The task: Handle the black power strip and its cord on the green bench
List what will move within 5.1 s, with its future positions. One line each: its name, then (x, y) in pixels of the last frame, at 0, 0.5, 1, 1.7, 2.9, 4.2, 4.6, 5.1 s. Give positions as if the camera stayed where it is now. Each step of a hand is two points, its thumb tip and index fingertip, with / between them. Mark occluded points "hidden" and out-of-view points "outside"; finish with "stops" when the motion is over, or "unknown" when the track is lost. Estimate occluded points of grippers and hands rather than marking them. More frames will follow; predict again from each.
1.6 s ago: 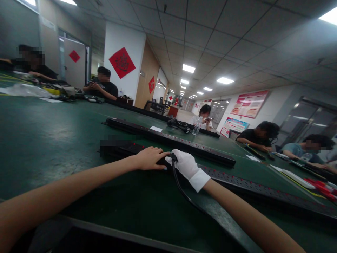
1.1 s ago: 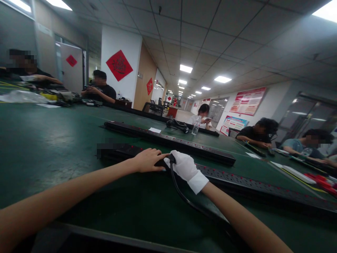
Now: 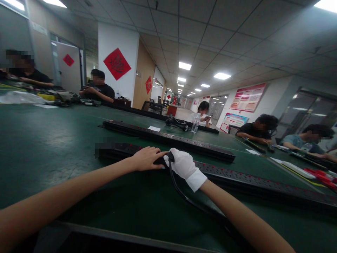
long black power strip: (214, 174) (215, 174) (215, 175) (215, 175) (221, 176) (218, 175) stops
black power cord with plug: (186, 199) (187, 199) (186, 200) (187, 200) (222, 191) (189, 203) (207, 194) (213, 190)
right hand: (167, 156)/(172, 154) (167, 156)/(172, 154) (167, 156)/(171, 154) (164, 157)/(172, 154) (186, 149)/(187, 150) (173, 152)/(181, 155) (171, 151)/(178, 152) (179, 147)/(185, 155)

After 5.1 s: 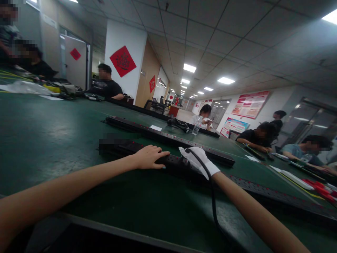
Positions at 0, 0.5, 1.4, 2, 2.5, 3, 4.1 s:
black power cord with plug: (213, 193) (213, 194) (203, 195) (204, 200) (205, 197) (206, 198) (199, 200)
right hand: (181, 148)/(187, 156) (182, 149)/(185, 148) (174, 148)/(183, 155) (179, 153)/(187, 157) (176, 152)/(184, 155) (176, 152)/(184, 156) (175, 161)/(181, 157)

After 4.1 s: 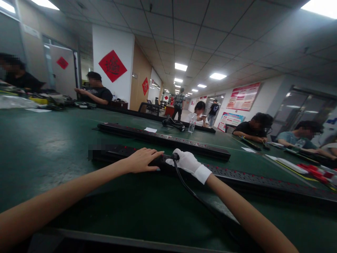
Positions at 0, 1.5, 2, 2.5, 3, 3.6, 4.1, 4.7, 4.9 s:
long black power strip: (213, 175) (203, 174) stops
black power cord with plug: (195, 197) (174, 197) (175, 197) (176, 198) stops
right hand: (169, 161)/(175, 156) (156, 159)/(162, 155) stops

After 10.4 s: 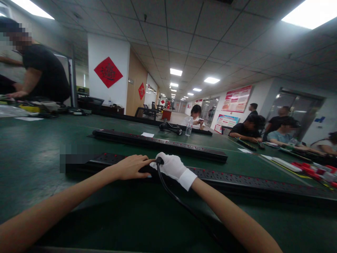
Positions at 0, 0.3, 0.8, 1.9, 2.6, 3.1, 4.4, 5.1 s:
long black power strip: (202, 178) (203, 178) (203, 178) (203, 177) (207, 179) (203, 180) (195, 178) (194, 178)
black power cord with plug: (178, 201) (179, 201) (179, 200) (205, 187) (189, 203) (184, 212) (166, 210) (166, 211)
left hand: (150, 175)/(156, 161) (150, 175)/(155, 161) (150, 175)/(155, 160) (150, 175)/(157, 159) (150, 175)/(157, 157) (157, 179)/(166, 163) (147, 175)/(152, 162) (147, 175)/(150, 164)
right hand: (154, 164)/(159, 159) (154, 164)/(159, 159) (154, 163)/(155, 158) (169, 148)/(166, 151) (162, 164)/(168, 161) (166, 166)/(167, 160) (146, 166)/(155, 160) (148, 161)/(154, 161)

